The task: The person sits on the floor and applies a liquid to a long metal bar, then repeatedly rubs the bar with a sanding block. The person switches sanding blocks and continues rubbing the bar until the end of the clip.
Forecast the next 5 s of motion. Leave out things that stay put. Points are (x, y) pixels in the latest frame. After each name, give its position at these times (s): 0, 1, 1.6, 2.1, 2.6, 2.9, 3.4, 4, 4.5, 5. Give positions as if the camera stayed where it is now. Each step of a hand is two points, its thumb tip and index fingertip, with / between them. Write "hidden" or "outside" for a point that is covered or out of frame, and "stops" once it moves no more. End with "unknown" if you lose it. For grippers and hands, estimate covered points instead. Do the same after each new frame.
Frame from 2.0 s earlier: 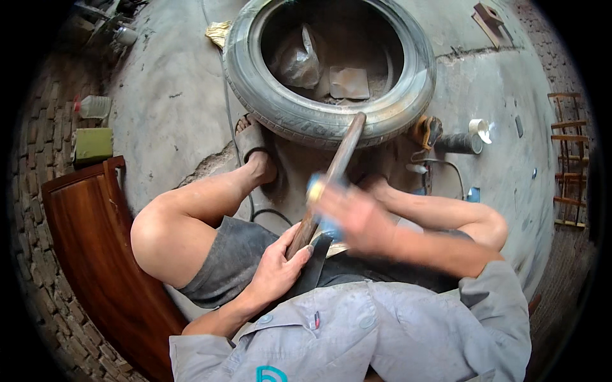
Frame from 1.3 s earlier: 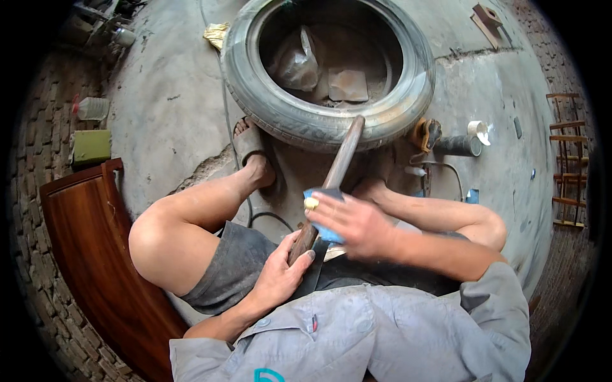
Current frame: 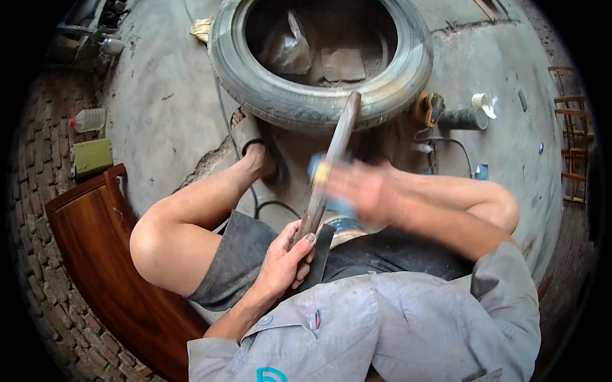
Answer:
blue sanding pad: (331, 183) (346, 140) (329, 194) (331, 188) (351, 135) (348, 141) (325, 215) (353, 128) (360, 106) (343, 152)
left hand: (312, 235)/(313, 224) (313, 235)/(319, 227) (317, 237)/(318, 220) (319, 238)/(316, 214) (319, 237)/(317, 214) (320, 236)/(314, 212) (317, 237)/(316, 220) (321, 242)/(314, 219) stops
right hand: (351, 197)/(325, 179) (352, 177)/(331, 153) (350, 205)/(324, 190) (349, 200)/(325, 184) (357, 173)/(333, 154) (350, 179)/(330, 163) (343, 215)/(321, 197) (346, 152)/(340, 129) (347, 133)/(347, 111) (337, 158)/(339, 133)

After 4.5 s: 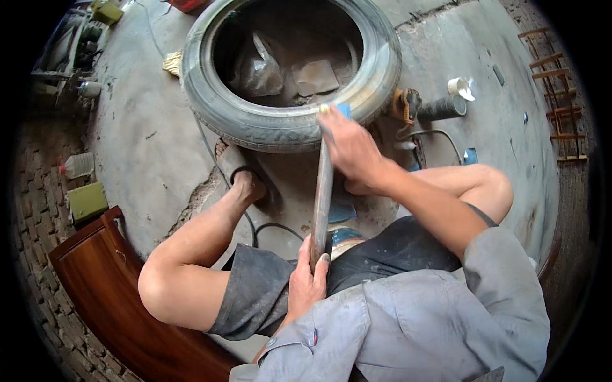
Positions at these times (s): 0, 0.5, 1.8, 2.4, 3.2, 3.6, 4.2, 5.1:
blue sanding pad: (335, 120) (326, 169) (325, 176) (332, 114) (328, 155) (336, 131) (334, 159) (337, 141)
right hand: (327, 149)/(323, 128) (320, 175)/(318, 151) (325, 183)/(319, 159) (329, 130)/(320, 113) (345, 175)/(319, 161) (344, 171)/(321, 152) (326, 196)/(321, 167) (323, 181)/(321, 159)

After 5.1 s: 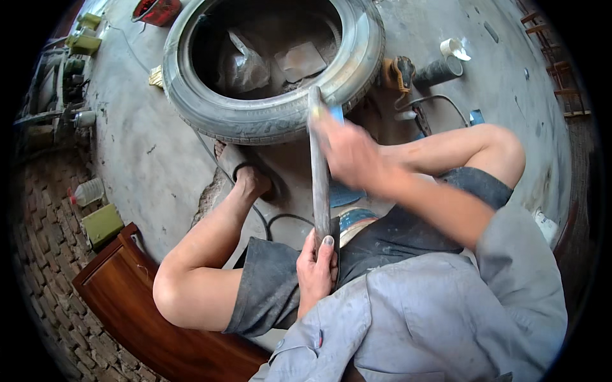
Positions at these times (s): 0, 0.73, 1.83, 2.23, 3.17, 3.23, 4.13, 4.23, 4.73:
blue sanding pad: (328, 124) (324, 103) (325, 144) (321, 118) (325, 109) (326, 161) (327, 91) (326, 135) (335, 200)
left hand: (328, 241)/(325, 227) (331, 241)/(328, 228) (331, 240)/(325, 227) (332, 238)/(322, 224) (338, 233)/(331, 229) stops
right hand: (320, 168)/(314, 146) (315, 128)/(313, 107) (317, 147)/(312, 129) (318, 133)/(310, 114) (344, 127)/(314, 117) (353, 167)/(319, 169) (341, 127)/(315, 112) (350, 157)/(318, 145) (360, 195)/(323, 193)

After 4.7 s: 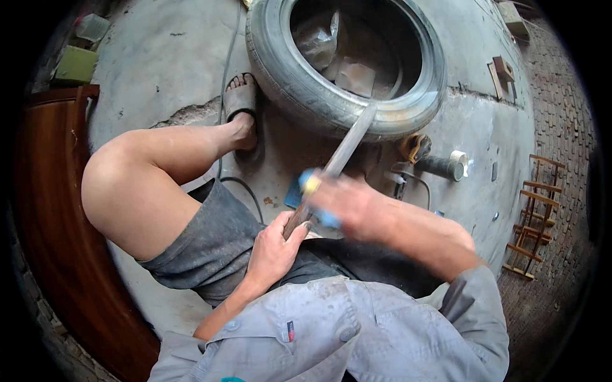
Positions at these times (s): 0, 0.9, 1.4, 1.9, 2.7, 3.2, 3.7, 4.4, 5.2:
blue sanding pad: (319, 197) (322, 205) (347, 155) (309, 213) (336, 159) (318, 193) (344, 150) (353, 137) (368, 110)
left hand: (305, 225)/(296, 217) (303, 226)/(302, 220) (304, 227)/(298, 215) (303, 226)/(301, 220) (299, 218)/(304, 214) (295, 220)/(302, 213) (294, 214)/(302, 213) (300, 221)/(299, 205) (303, 227)/(296, 201)
right hand: (340, 208)/(318, 185) (342, 223)/(316, 194) (348, 194)/(332, 164) (332, 220)/(311, 196) (344, 181)/(332, 155) (327, 212)/(316, 182) (338, 177)/(334, 147) (345, 171)/(339, 145) (351, 128)/(355, 111)

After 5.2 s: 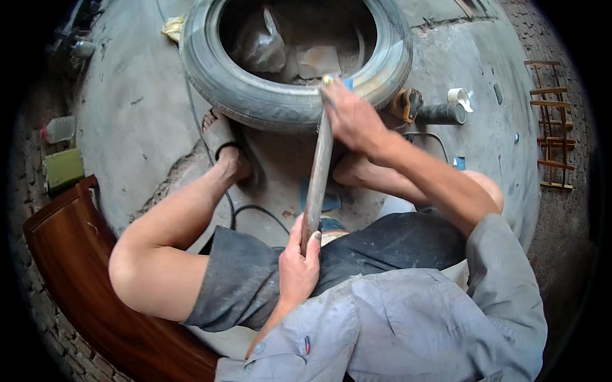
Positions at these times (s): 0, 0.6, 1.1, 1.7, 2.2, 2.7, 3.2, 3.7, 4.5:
blue sanding pad: (337, 94) (342, 89) (319, 160) (330, 102) (309, 225) (330, 106) (325, 126) (304, 59) (271, 102)
right hand: (328, 119)/(324, 100) (330, 116)/(327, 101) (324, 177)/(312, 157) (336, 153)/(317, 137) (326, 219)/(307, 205) (341, 159)/(320, 140) (328, 156)/(312, 135) (295, 79)/(288, 59) (272, 132)/(256, 103)

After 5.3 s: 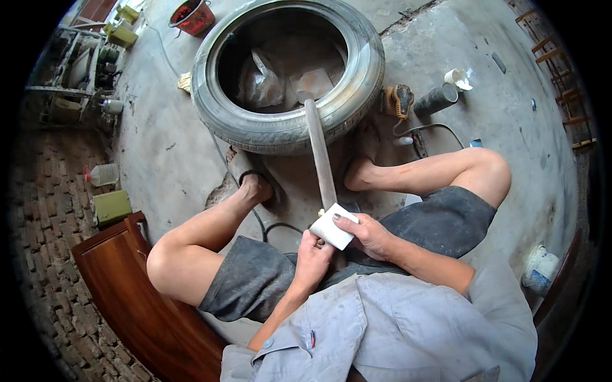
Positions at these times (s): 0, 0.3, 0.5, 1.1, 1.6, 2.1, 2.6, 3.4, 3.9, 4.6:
long brown-grey bar: (323, 172) (344, 174) (341, 169) (342, 169) (341, 166) (338, 163) (343, 166) (344, 165) (339, 164) (336, 166)
blue sanding pad: (334, 226) (343, 210) (351, 215) (297, 183) (344, 193) (305, 127) (338, 172) (313, 123) (310, 132) (303, 129)
left hand: (336, 238)/(332, 231) (288, 226)/(289, 207) (334, 224)/(335, 190) (297, 199)/(292, 187) (339, 212)/(358, 176) (305, 148)/(313, 116) (322, 172)/(334, 142) (315, 142)/(314, 110) (313, 145)/(312, 116) (304, 135)/(305, 111)
right hand: (336, 218)/(326, 229) (352, 200)/(345, 211) (354, 210)/(355, 207) (367, 226)/(369, 191) (369, 219)/(367, 194) (368, 222)/(367, 200) (367, 220)/(369, 193) (371, 217)/(371, 196) (368, 216)/(367, 197) (364, 222)/(364, 204)

